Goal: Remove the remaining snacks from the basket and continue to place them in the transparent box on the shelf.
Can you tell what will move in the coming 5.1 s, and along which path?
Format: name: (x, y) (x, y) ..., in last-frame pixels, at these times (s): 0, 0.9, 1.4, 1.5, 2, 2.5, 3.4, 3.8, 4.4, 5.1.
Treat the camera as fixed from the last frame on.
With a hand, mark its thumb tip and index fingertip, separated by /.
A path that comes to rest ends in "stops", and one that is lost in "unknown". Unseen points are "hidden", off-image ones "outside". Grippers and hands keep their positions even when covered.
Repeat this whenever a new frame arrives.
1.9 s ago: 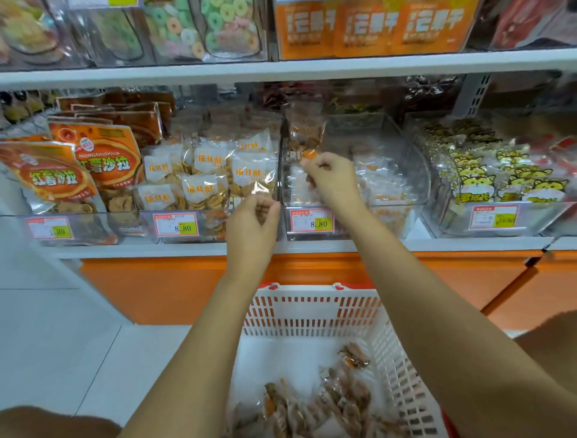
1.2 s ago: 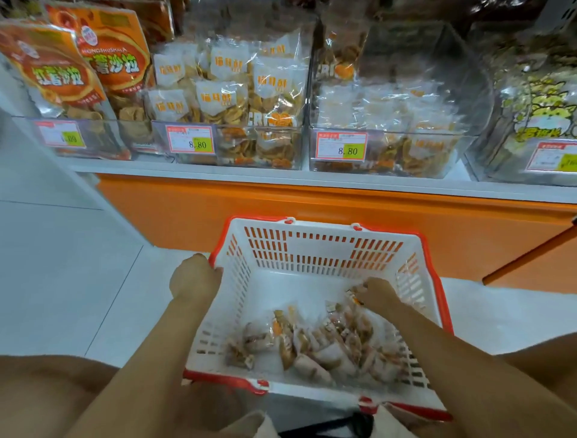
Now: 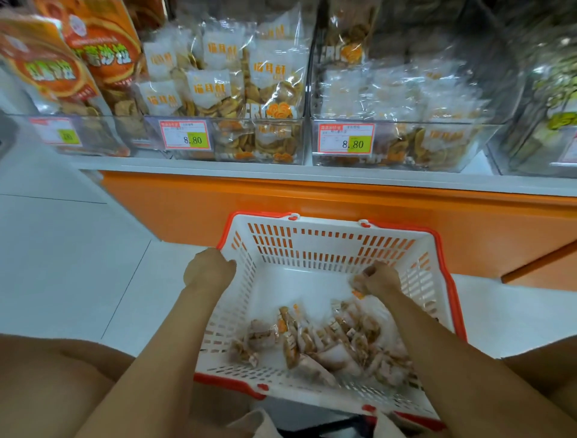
white shopping basket with red handles: (329, 314) (324, 292) (324, 292) (324, 292) (324, 292) (324, 292) (326, 306) (332, 309) (336, 305) (308, 346)
clear and white snack packet: (362, 287) (285, 230) (283, 116) (305, 99) (358, 7) (350, 26) (352, 41) stops
clear and white snack packet: hidden hidden hidden hidden hidden hidden (368, 321) (361, 312) (346, 306) (282, 232)
left hand: (229, 260)/(217, 267) (245, 210)/(265, 242) (229, 119)/(262, 148) (243, 98)/(275, 127) (323, 96)/(311, 108) (326, 99)/(308, 110) (239, 241)/(234, 229) (219, 255)/(214, 244) (221, 254)/(216, 240) (249, 220)/(266, 241)
right hand: (367, 276)/(365, 278) (307, 184)/(310, 220) (325, 103)/(314, 132) (313, 100)/(310, 121) (360, 13)/(376, 21) (354, 34)/(383, 33) (342, 277)/(356, 282) (354, 306)/(367, 295) (334, 297)/(343, 287) (291, 176)/(305, 205)

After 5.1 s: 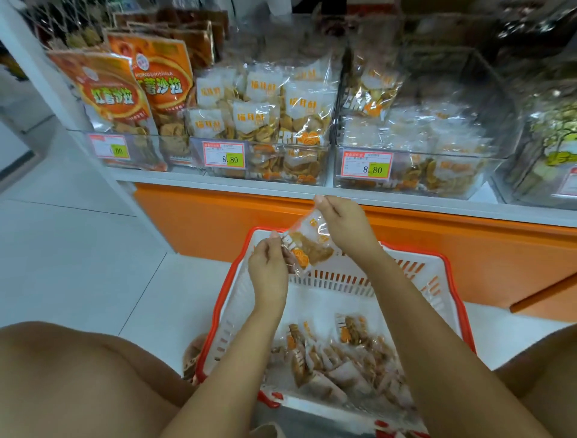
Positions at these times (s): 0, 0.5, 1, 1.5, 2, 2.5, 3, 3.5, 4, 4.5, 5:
white shopping basket with red handles: (334, 332) (334, 332) (334, 332) (334, 332) (334, 332) (334, 332) (341, 317) (343, 307) (337, 313) stops
clear and white snack packet: (307, 244) (333, 215) (395, 99) (372, 95) (365, 93) stops
clear and white snack packet: (352, 329) (352, 329) (352, 329) (352, 329) (352, 329) (352, 329) (352, 329) (337, 323) (322, 306) (336, 270) (342, 179)
left hand: (274, 233)/(289, 253) (287, 196)/(302, 226) (325, 140)/(338, 156) (334, 145)/(332, 146) (337, 143)/(332, 143) (260, 224)/(264, 232) (249, 273)/(229, 250) (258, 273)/(231, 255) (274, 271)/(258, 249) (301, 264)/(306, 270) (303, 192)/(313, 193)
right hand: (316, 195)/(327, 221) (352, 166)/(338, 186) (385, 112)/(395, 122) (366, 103)/(379, 108) (363, 101)/(393, 89) (311, 184)/(325, 198) (365, 330)/(379, 321) (322, 325)/(334, 323) (316, 301)/(314, 297) (322, 242)/(319, 250) (330, 189)/(335, 203)

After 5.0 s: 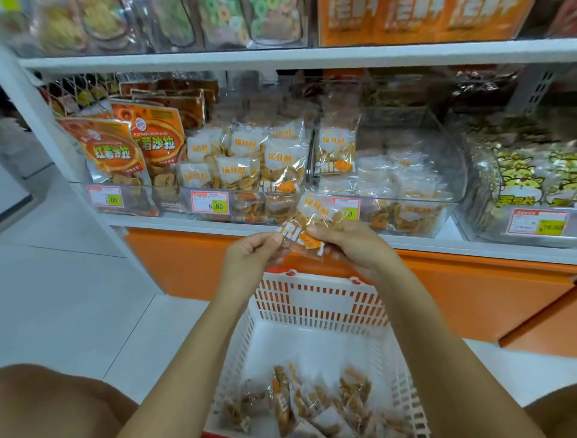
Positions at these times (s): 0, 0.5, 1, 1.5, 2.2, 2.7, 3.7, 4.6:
clear and white snack packet: (311, 224) (355, 138) (334, 150) (337, 158) (337, 158) (337, 158) (337, 158) hidden
clear and white snack packet: (353, 384) (353, 384) (353, 384) (353, 384) (354, 381) (342, 385) (305, 275) (338, 153)
left hand: (279, 235)/(288, 236) (250, 220)/(254, 222) (251, 216)/(257, 218) (256, 259)/(257, 253) (240, 315)/(221, 284) (243, 316)/(224, 284) (296, 263)/(294, 305) (286, 201)/(281, 201)
right hand: (303, 232)/(309, 245) (348, 149)/(353, 146) (333, 158)/(362, 144) (298, 222)/(320, 232) (349, 373)/(368, 379) (343, 384)/(348, 378) (322, 242)/(314, 267) (335, 152)/(343, 161)

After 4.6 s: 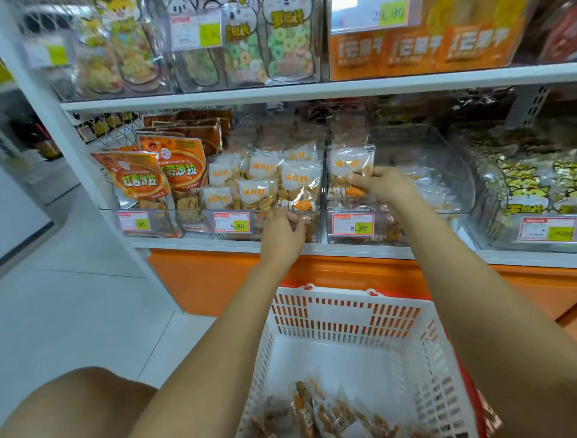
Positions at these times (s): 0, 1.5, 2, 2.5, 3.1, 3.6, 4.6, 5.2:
clear and white snack packet: (350, 173) (347, 174) (343, 173) (348, 156) stops
clear and white snack packet: hidden hidden hidden (321, 384) (316, 388) (291, 329) (388, 175) (352, 183)
left hand: (302, 220)/(298, 220) (302, 218)/(299, 218) (287, 235)/(289, 234) (244, 329)/(238, 313) (241, 322)/(235, 311) (250, 320)/(239, 307) (325, 217)/(316, 203) (324, 213)/(316, 198)
right hand: (347, 172)/(355, 180) (335, 160)/(382, 154) (337, 158)/(351, 154) (323, 355)/(338, 359) (312, 387)/(318, 390) (300, 317)/(302, 319) (382, 186)/(392, 179) (354, 183)/(373, 174)

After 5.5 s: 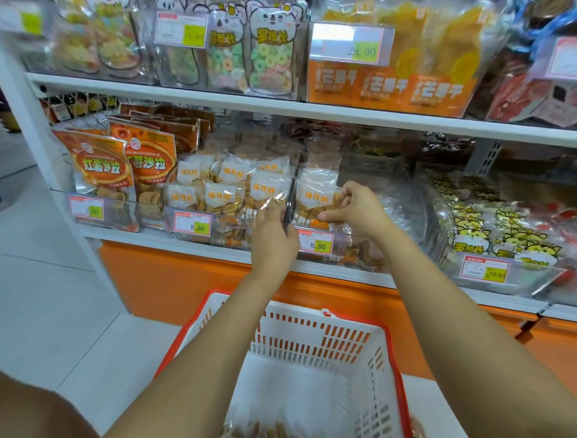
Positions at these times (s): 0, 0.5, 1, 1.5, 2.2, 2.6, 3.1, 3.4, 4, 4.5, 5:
white shopping basket with red handles: (284, 384) (284, 384) (284, 384) (288, 396) (288, 399) (280, 395) stops
clear and white snack packet: hidden hidden outside outside outside (272, 367) (269, 314) (270, 294) (291, 253) (390, 198) (360, 163)
left hand: (289, 222)/(282, 203) (299, 223)/(297, 195) (247, 312)/(244, 327) (187, 342)/(179, 345) (192, 347)/(191, 359) (260, 323)/(266, 344) (251, 284)/(257, 304) (243, 268)/(262, 290) (252, 229)/(262, 265) (332, 196)/(330, 216) (339, 188)/(331, 200)
right hand: (319, 219)/(338, 203) (315, 200)/(346, 188) (308, 366)/(323, 362) outside (326, 424)/(324, 423) (294, 350)/(292, 347) (290, 303)/(288, 300) (292, 270)/(292, 291) (313, 238)/(317, 250) (373, 208)/(375, 208) (357, 172)/(359, 169)

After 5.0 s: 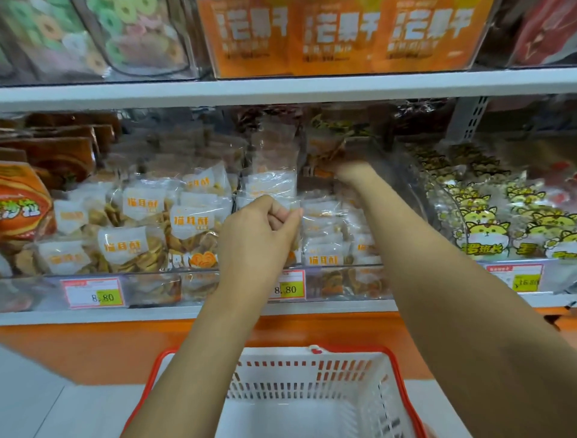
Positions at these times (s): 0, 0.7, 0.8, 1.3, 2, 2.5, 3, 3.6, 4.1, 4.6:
white shopping basket with red handles: (275, 411) (275, 411) (275, 411) (275, 411) outside outside stops
clear and white snack packet: hidden hidden hidden hidden outside (278, 404) (277, 387) (315, 409) (375, 187) (320, 156)
left hand: (299, 204)/(291, 223) (298, 205)/(289, 223) (299, 208)/(289, 222) (235, 334)/(222, 370) (157, 414)/(140, 393) (244, 383)/(245, 414) (229, 358)/(249, 385) (307, 334)/(255, 376) (297, 242)/(288, 254) (297, 238)/(283, 249)
right hand: (323, 163)/(324, 159) (325, 154)/(344, 145) (330, 149)/(347, 142) (280, 350)/(314, 369) outside (295, 394)/(291, 392) (283, 336)/(282, 350) (321, 411)/(339, 400) (368, 194)/(375, 217) (325, 170)/(328, 167)

